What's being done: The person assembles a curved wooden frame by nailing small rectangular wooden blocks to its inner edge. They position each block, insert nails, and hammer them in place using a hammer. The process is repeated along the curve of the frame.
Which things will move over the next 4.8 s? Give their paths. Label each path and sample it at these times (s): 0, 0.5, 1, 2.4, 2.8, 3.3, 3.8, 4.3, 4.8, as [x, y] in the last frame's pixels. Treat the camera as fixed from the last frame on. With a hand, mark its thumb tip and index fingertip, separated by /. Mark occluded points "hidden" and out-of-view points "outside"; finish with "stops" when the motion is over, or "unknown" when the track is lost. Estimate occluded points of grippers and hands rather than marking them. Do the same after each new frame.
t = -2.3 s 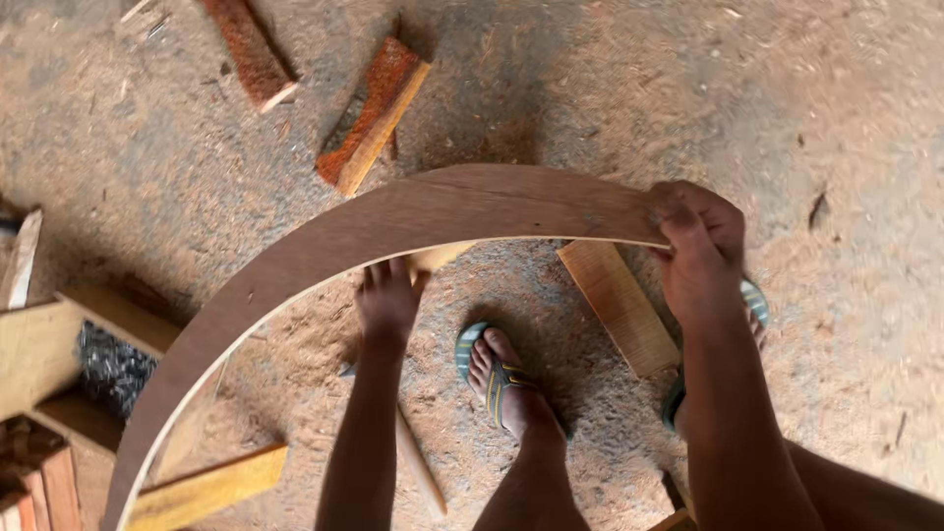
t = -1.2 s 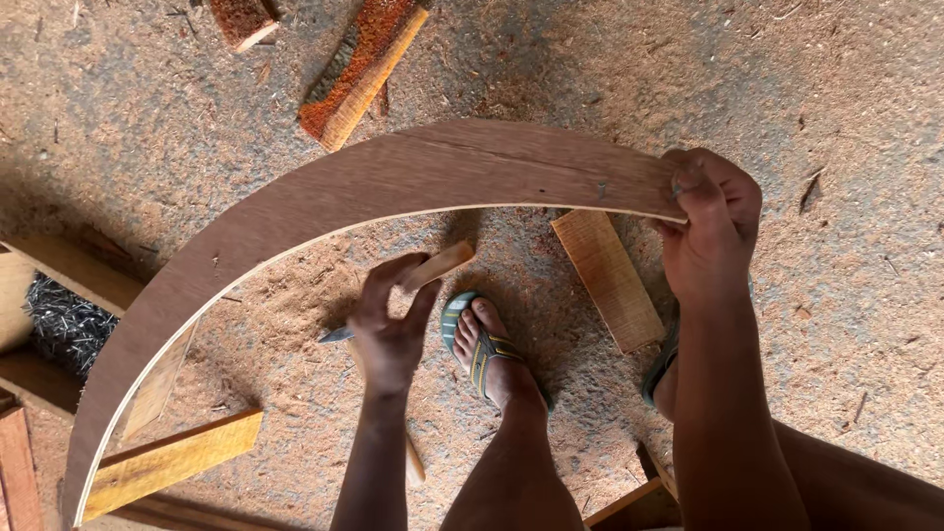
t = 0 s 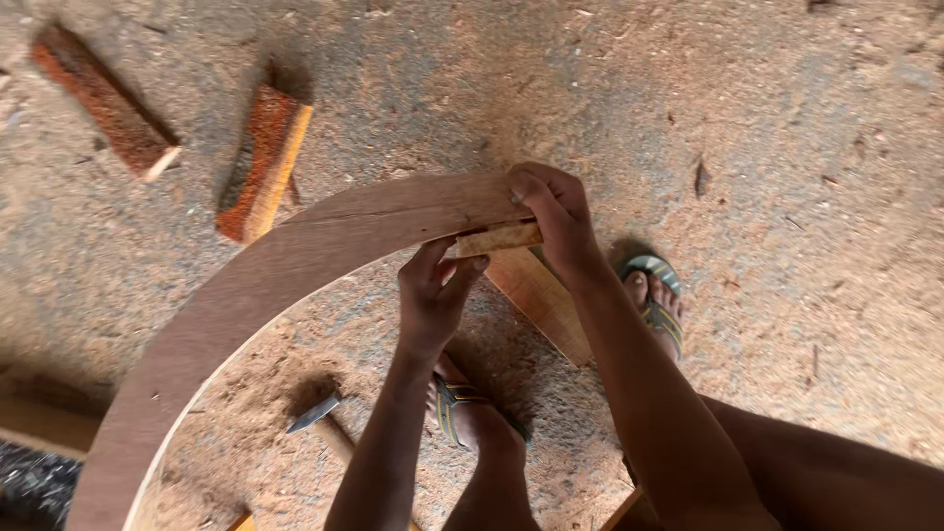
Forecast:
curved plywood frame: [243, 295] [243, 283] [238, 296] [236, 304] [236, 306] [239, 313] stops
left hand: [483, 259]/[471, 225] [476, 237]/[460, 208] [485, 237]/[466, 206] [486, 232]/[472, 205] [478, 235]/[476, 209] [486, 235]/[474, 209] [486, 228]/[474, 205] [475, 249]/[456, 224] [490, 254]/[487, 170]
right hand: [522, 178]/[524, 208] [508, 173]/[495, 189] [515, 171]/[502, 192] [520, 172]/[502, 192] [526, 173]/[502, 183] [523, 174]/[503, 189] [523, 175]/[501, 189] [518, 180]/[495, 192] [513, 184]/[496, 197]

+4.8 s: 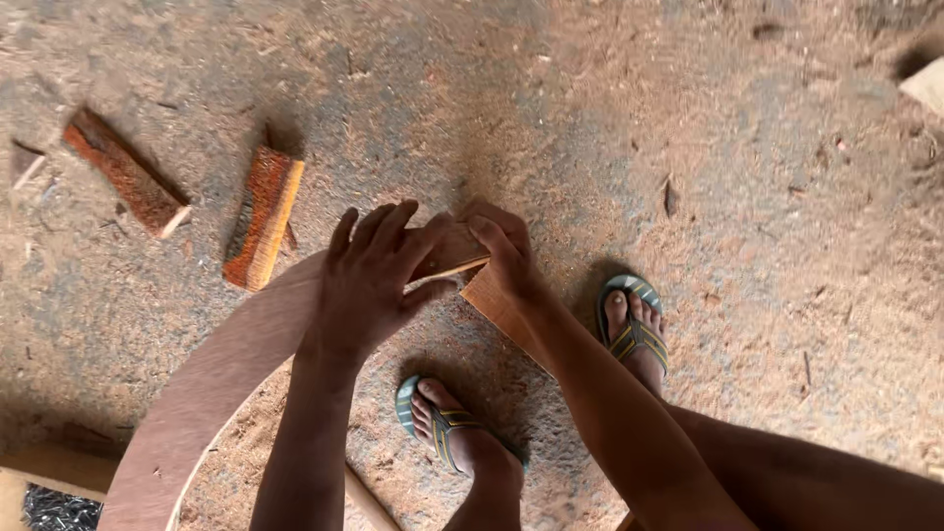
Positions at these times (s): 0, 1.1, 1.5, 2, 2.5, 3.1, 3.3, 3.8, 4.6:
left hand: [453, 288]/[442, 214] [459, 274]/[437, 226] [460, 273]/[419, 224] [447, 282]/[424, 266] [451, 275]/[436, 266] [455, 279]/[436, 263] [453, 285]/[431, 268] [454, 281]/[432, 260] [448, 289]/[428, 270]
right hand: [479, 221]/[465, 233] [442, 224]/[436, 247] [441, 232]/[429, 240] [446, 228]/[433, 240] [452, 226]/[429, 233] stops

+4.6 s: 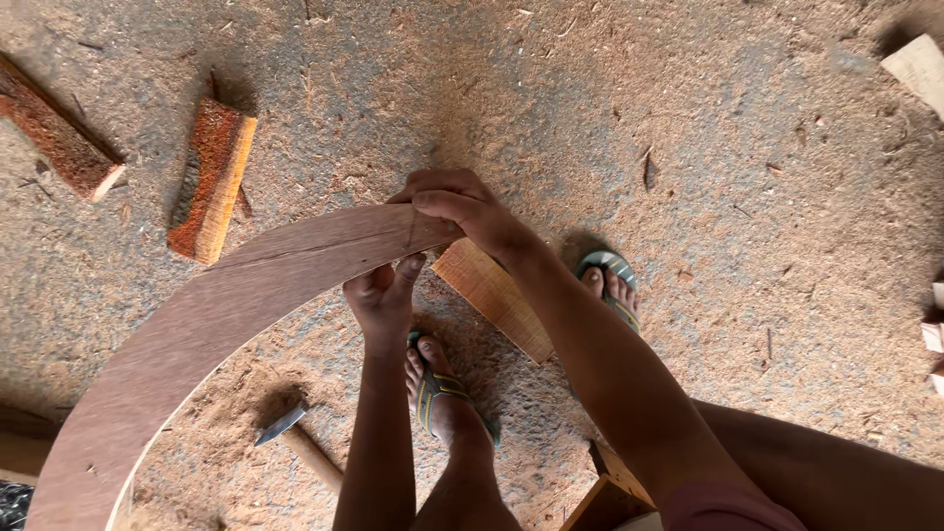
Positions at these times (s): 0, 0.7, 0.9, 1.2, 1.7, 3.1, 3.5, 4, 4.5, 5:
curved plywood frame: [174, 339] [173, 339] [172, 344] [178, 334] [185, 329] [204, 325] [182, 334] [164, 352] stops
left hand: [415, 261]/[393, 241] [405, 279]/[387, 271] [396, 285]/[364, 259] [433, 259]/[407, 195] [424, 254]/[408, 192] [423, 258]/[404, 202] [425, 260]/[407, 202] [415, 287]/[391, 274] [406, 257]/[402, 251] [409, 262]/[396, 248]
right hand: [421, 200]/[395, 208] [426, 206]/[401, 214] [423, 204]/[399, 212] [422, 205]/[410, 216] [431, 191]/[412, 201] [443, 211]/[427, 206] [451, 210]/[436, 205] stops

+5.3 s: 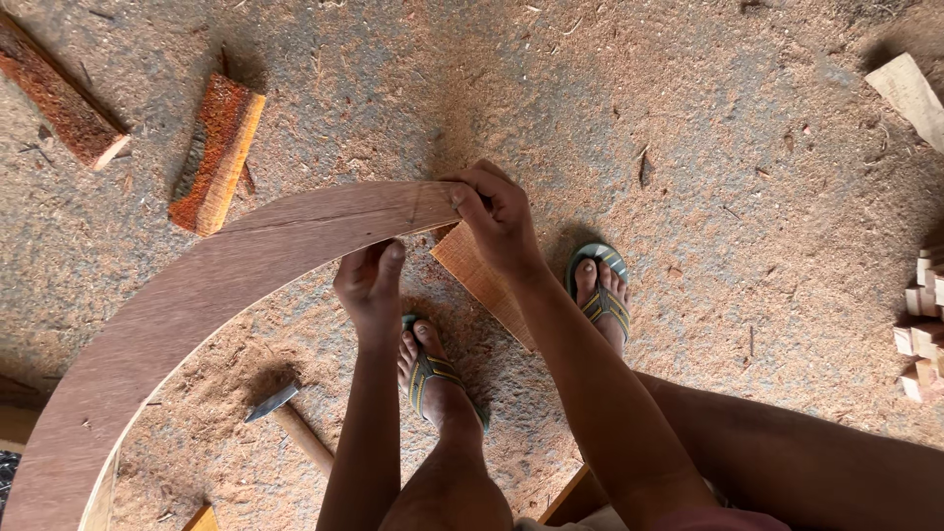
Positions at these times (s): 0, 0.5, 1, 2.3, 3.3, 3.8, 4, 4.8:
hammer with wooden handle: [301, 431] [298, 430] [315, 422] [349, 295] [345, 306] [328, 319] [249, 409] [373, 321]
left hand: [399, 244]/[397, 238] [318, 409]/[271, 429] [340, 445]/[311, 440] [327, 375]/[295, 324] [320, 381]/[288, 339] [325, 382]/[290, 345] [312, 397]/[278, 361] [352, 371]/[324, 329]

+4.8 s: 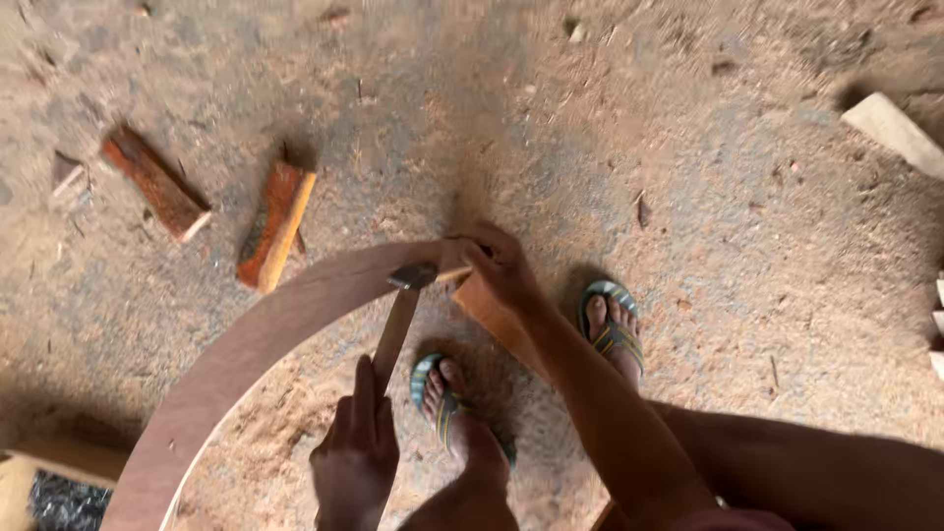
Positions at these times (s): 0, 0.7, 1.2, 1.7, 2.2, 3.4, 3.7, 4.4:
curved plywood frame: [233, 354] [245, 348] [246, 346] [249, 342] [250, 342] [243, 342] stops
small rectangular wooden block: [450, 276] [467, 273] [470, 274] [460, 274] stops
hammer with wooden handle: [394, 333] [391, 334] [388, 342] [387, 340] [380, 346] [400, 323] [328, 395] [381, 358]
left hand: [384, 398]/[360, 360] [384, 403]/[360, 361] [384, 408]/[354, 367] [383, 405]/[353, 366] [382, 406]/[346, 365] [379, 396]/[363, 361] [369, 412]/[352, 371] [384, 411]/[369, 382]
right hand: [463, 246]/[449, 239] [460, 286]/[457, 241] [463, 278]/[463, 256] [459, 249]/[453, 250] [459, 247]/[452, 248] [459, 243]/[455, 247] [461, 249]/[458, 252] [464, 250]/[461, 253]

